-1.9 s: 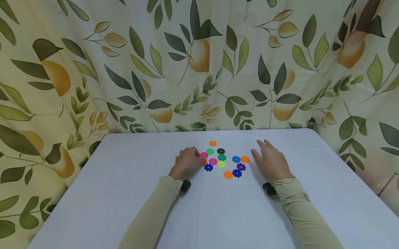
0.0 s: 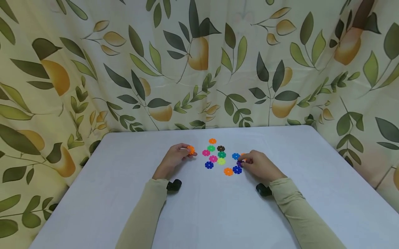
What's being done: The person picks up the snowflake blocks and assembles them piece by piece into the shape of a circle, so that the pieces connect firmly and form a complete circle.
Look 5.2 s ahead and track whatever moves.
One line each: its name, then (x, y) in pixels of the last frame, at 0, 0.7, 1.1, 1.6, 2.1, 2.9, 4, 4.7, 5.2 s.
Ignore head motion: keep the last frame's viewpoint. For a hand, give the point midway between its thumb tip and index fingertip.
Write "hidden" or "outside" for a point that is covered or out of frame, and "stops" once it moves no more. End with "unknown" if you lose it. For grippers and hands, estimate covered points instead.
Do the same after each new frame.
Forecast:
orange snowflake block: (191, 149) (191, 150) (191, 150) (196, 152) (206, 155) (217, 161) (219, 163) (214, 157) (208, 154)
purple snowflake block: (240, 163) (243, 163) (244, 160) (239, 157) (232, 157) (225, 159) (225, 164) (221, 155) (215, 152)
left hand: (198, 149) (199, 149) (199, 150) (203, 151) (212, 155) (223, 160) (224, 166) (222, 159) (217, 156)
right hand: (246, 163) (250, 164) (250, 160) (247, 154) (241, 155) (234, 157) (231, 160) (235, 153) (241, 159)

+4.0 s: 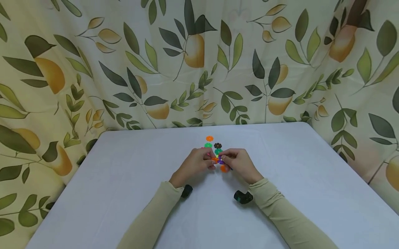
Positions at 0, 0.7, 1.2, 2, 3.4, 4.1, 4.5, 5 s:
orange snowflake block: (216, 160) (211, 154) (205, 151) (205, 150) (210, 153) (210, 153) (212, 156) (212, 162)
purple snowflake block: (221, 160) (217, 152) (212, 150) (211, 149) (217, 153) (217, 154) stops
dark blue snowflake block: (234, 167) (234, 167) (234, 167) (234, 166) (225, 155) stops
left hand: (221, 162) (219, 156) (214, 153) (213, 152) (222, 153) (222, 154) (222, 151) (220, 154)
right hand: (228, 157) (232, 150) (237, 156) (240, 166) (234, 157) stops

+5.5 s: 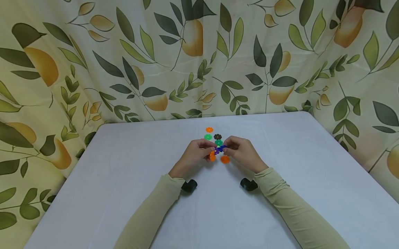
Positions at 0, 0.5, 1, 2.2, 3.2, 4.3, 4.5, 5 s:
orange snowflake block: (212, 156) (211, 159) (207, 156) (198, 167) (202, 169) (202, 171) (203, 173) (199, 172)
purple snowflake block: (217, 150) (216, 154) (212, 151) (199, 160) (202, 164) (205, 165) (206, 167) (202, 167)
dark blue snowflake block: (221, 147) (220, 152) (216, 148) (200, 156) (204, 159) stops
orange snowflake block: (225, 159) (225, 159) (225, 159) (225, 160) (222, 153) (216, 157) (215, 157) (213, 159)
left hand: (222, 148) (222, 150) (219, 147) (208, 155) (210, 159) (213, 159) (216, 160) (215, 162)
right hand: (230, 149) (228, 153) (228, 150) (232, 159) (230, 151) (223, 154) stops

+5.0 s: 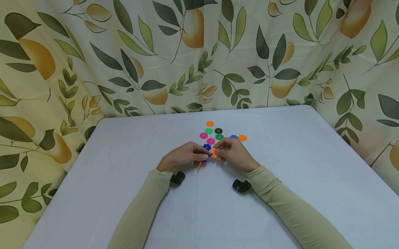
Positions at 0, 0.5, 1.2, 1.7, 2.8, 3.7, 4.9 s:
orange snowflake block: (199, 166) (201, 169) (193, 169) (192, 171) (195, 170) (193, 171) (198, 171)
purple snowflake block: (203, 161) (203, 163) (193, 161) (192, 163) (192, 163) (190, 165) (194, 165)
dark blue snowflake block: (208, 155) hidden hidden (194, 158) stops
orange snowflake block: (214, 153) (212, 152) (201, 149) (199, 152) (199, 151) (198, 154) (199, 151)
left hand: (216, 156) (218, 157) (207, 155) (206, 154) (206, 152) (205, 154) (206, 148)
right hand: (222, 150) (220, 149) (216, 142) (214, 147) (215, 147) (213, 152) (230, 138)

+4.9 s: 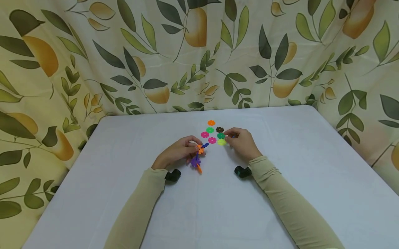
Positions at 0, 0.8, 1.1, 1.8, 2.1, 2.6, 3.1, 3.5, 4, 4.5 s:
orange snowflake block: (200, 149) (201, 156) (201, 157) (201, 156) (200, 156) (200, 155) (201, 156) stops
yellow-green snowflake block: (221, 142) (221, 142) (222, 143) (218, 143) (216, 144) (213, 147) (211, 149) stops
right hand: (231, 137) (230, 143) (231, 144) (228, 141) (226, 142) (222, 145) (219, 146) (218, 145) stops

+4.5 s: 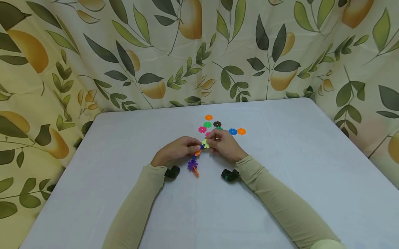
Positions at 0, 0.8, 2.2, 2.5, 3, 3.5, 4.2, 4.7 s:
orange snowflake block: (196, 172) (203, 170) (202, 173) (203, 173) (204, 172) (206, 170) (204, 173) (204, 175)
light blue snowflake block: (233, 131) (233, 131) (235, 132) (235, 132) (231, 132) (219, 135) (210, 141) (209, 143)
right hand: (213, 141) (236, 126) (242, 131) (242, 131) (238, 129) (227, 136) (218, 142) (217, 144)

